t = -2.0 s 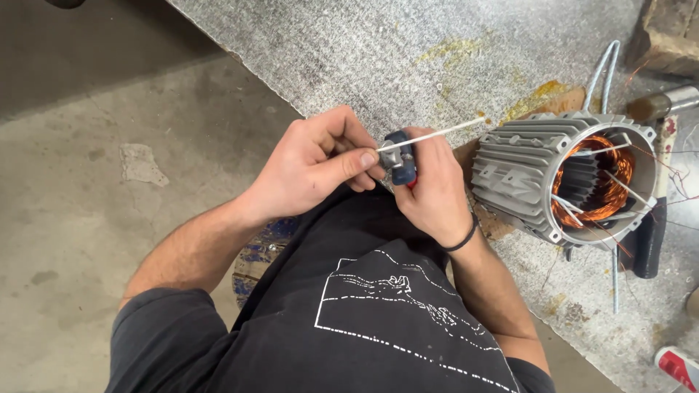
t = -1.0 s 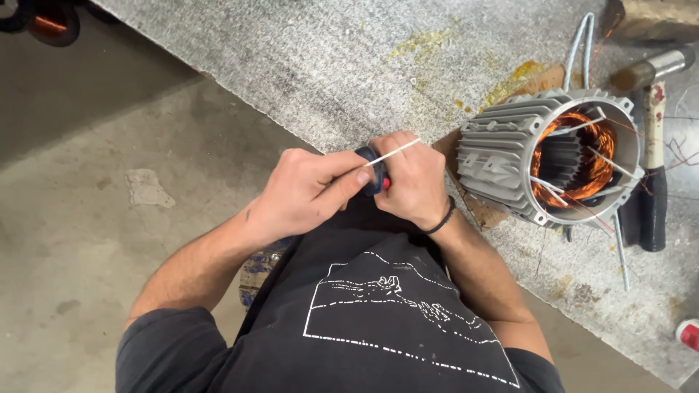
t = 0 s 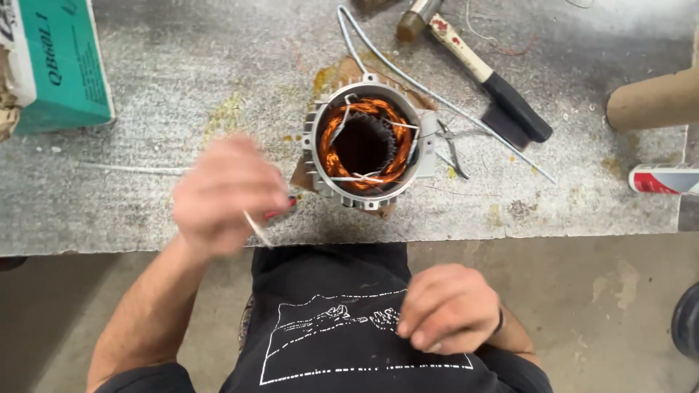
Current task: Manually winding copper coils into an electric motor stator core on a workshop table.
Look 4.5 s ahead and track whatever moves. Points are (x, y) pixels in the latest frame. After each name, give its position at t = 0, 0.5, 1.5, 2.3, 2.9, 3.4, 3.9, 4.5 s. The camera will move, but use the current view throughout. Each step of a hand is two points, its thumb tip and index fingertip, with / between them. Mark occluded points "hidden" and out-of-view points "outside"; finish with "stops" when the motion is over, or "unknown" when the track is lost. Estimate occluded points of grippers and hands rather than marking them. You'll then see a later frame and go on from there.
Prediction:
short white insulating sleeve: (257, 228) (424, 277) (564, 71) (564, 70) (526, 82) (494, 115) (445, 119) hidden
long white insulating sleeve: (164, 170) (168, 140) stops
left hand: (279, 210)/(290, 204) (384, 264)/(390, 244) (481, 115)/(499, 86) (470, 135)/(494, 93) (448, 125)/(469, 96) (445, 133)/(457, 110) (412, 137)/(444, 96) (447, 139)/(468, 124)
right hand: (414, 333)/(407, 325) (396, 277)/(407, 263) (633, 84)/(597, 53) (600, 86)/(577, 64) (505, 91)/(508, 84) (464, 115)/(476, 111) (432, 128)/(443, 115) (415, 136)/(431, 127)

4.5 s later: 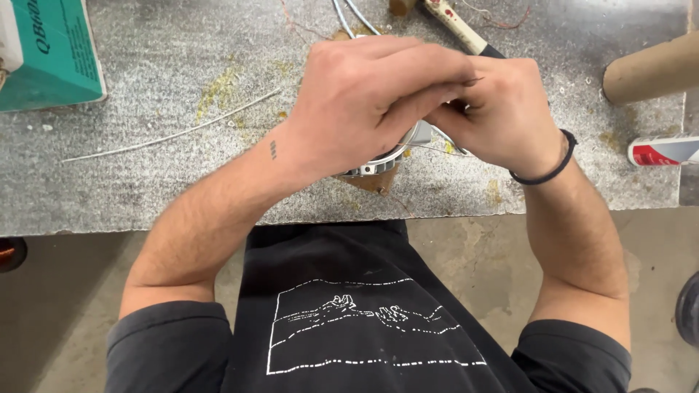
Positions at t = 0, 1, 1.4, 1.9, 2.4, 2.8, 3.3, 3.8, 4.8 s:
left hand: (447, 91)/(464, 71) (453, 88)/(469, 67) (428, 122)/(438, 108) (424, 167)/(430, 136) (395, 176)/(416, 148) (395, 187)/(417, 155) (399, 184)/(411, 147) (404, 159)/(417, 140) (405, 146)/(410, 135)
right hand: (418, 109)/(433, 98) (434, 117)/(446, 115) (425, 120)/(420, 97) (415, 124)/(415, 109) (432, 123)/(425, 114) (427, 122)/(423, 112) (432, 122)/(422, 111) (430, 122)/(422, 113) (434, 127)/(420, 121)

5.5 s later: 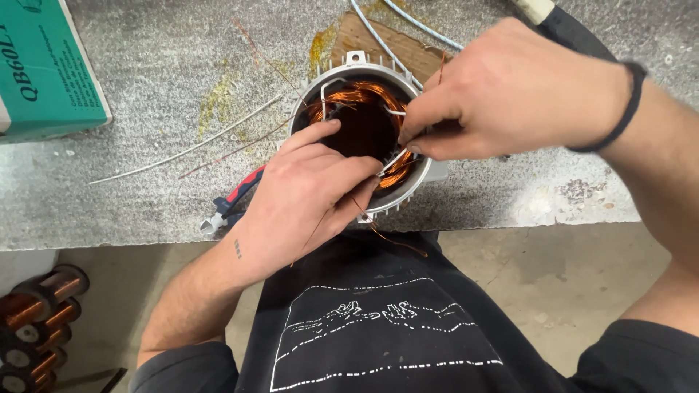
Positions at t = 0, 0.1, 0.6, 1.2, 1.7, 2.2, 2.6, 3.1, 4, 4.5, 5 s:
short white insulating sleeve: (393, 162) (387, 165) (379, 167) (378, 170) (398, 177) (409, 183) (409, 183) (398, 184) (370, 196) (367, 194) (368, 188)
motor stator with copper coils: (362, 136) (361, 137) (356, 136) (355, 137) (364, 155) (379, 161) (379, 160) (375, 163) (367, 148) (360, 150) (351, 155)
left hand: (372, 185)/(374, 171) (369, 186)/(373, 170) (360, 187)/(366, 168) (360, 193)/(360, 180) (359, 230)/(377, 169) (366, 211)/(381, 179) (365, 213)/(381, 184) (356, 210)/(361, 196) (343, 207)/(351, 197) (338, 206)/(347, 200) (327, 215)/(332, 209)
right hand: (425, 154)/(408, 140) (422, 165)/(405, 150) (404, 167)/(407, 149) (410, 168)/(393, 152) (411, 216)/(409, 196) (431, 221)/(419, 202) (415, 219)/(405, 198) (400, 214)/(389, 198) (392, 191)/(402, 176) (390, 197)/(392, 178) (416, 179)/(383, 166)

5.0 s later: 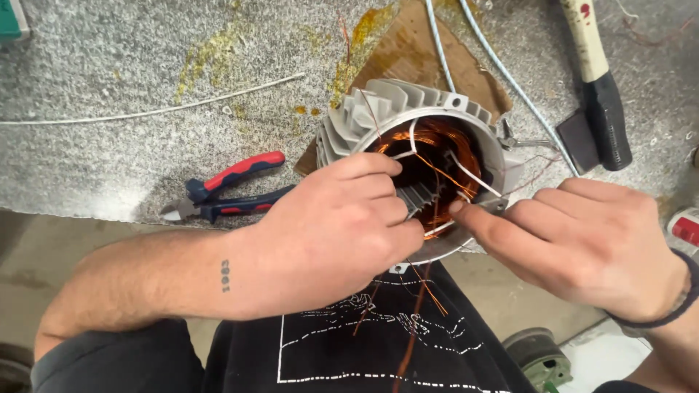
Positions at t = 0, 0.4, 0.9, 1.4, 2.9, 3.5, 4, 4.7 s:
short white insulating sleeve: (442, 226) (446, 216) (449, 214) (451, 210) (452, 207) (447, 207) (446, 205) (454, 210)
motor stator with copper coils: (415, 175) (417, 171) (422, 164) (425, 159) (423, 157) (420, 153) stops
left hand: (385, 247)/(394, 243) (387, 243)/(409, 232) (395, 241)/(396, 231) (396, 238)/(404, 234) (402, 230)/(423, 233) (405, 234)/(424, 233) (409, 230)/(426, 226) (399, 261)/(417, 253)
right hand: (492, 223)/(465, 205) (484, 223)/(468, 199) (479, 224)/(469, 202) (485, 249)/(455, 199) (495, 237)/(471, 193) (496, 245)/(471, 197) (497, 242)/(467, 201) (533, 279)/(536, 259)

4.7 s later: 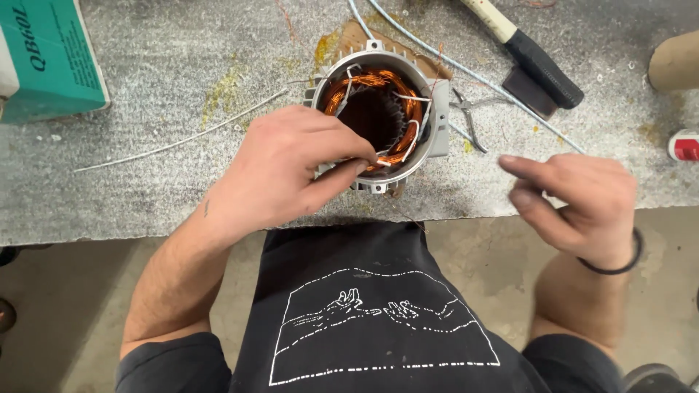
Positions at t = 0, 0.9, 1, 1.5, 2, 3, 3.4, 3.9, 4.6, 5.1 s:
left hand: (358, 169)/(368, 156) (338, 157)/(352, 146) (328, 139)/(335, 127) (322, 174)/(333, 144) (358, 170)/(361, 152) (358, 186)/(361, 161) (297, 171)/(299, 139) (346, 89)/(346, 70) (391, 55)/(377, 51) (392, 134)/(393, 123)
right hand: (505, 191)/(495, 165) (493, 178)/(487, 163) (493, 176)/(487, 161) (483, 177)/(476, 163) (448, 185)/(443, 174) (409, 186)/(409, 182) (409, 185)/(408, 180) stops

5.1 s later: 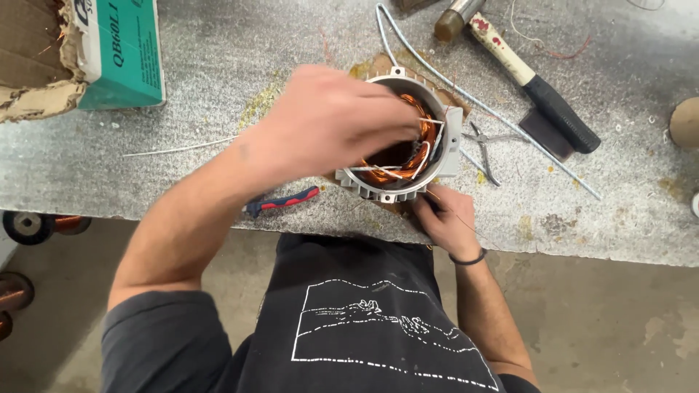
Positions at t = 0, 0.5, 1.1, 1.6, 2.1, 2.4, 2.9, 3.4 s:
motor stator with copper coils: (393, 135) (399, 137) (399, 137) (399, 137) (404, 132) stops
left hand: (404, 139)/(406, 130) (324, 138)/(328, 125) (346, 166)/(359, 152) (359, 152)/(370, 139) (366, 153)/(365, 136) (368, 152)/(363, 136) (367, 151)/(357, 137) (358, 150)/(360, 136)
right hand: (421, 199)/(424, 196) (462, 187)/(455, 171) (396, 123)/(406, 121) (401, 140)/(410, 128) (413, 244)/(435, 226) (423, 215)/(433, 209) (414, 216)/(417, 202) (453, 191)/(459, 182)

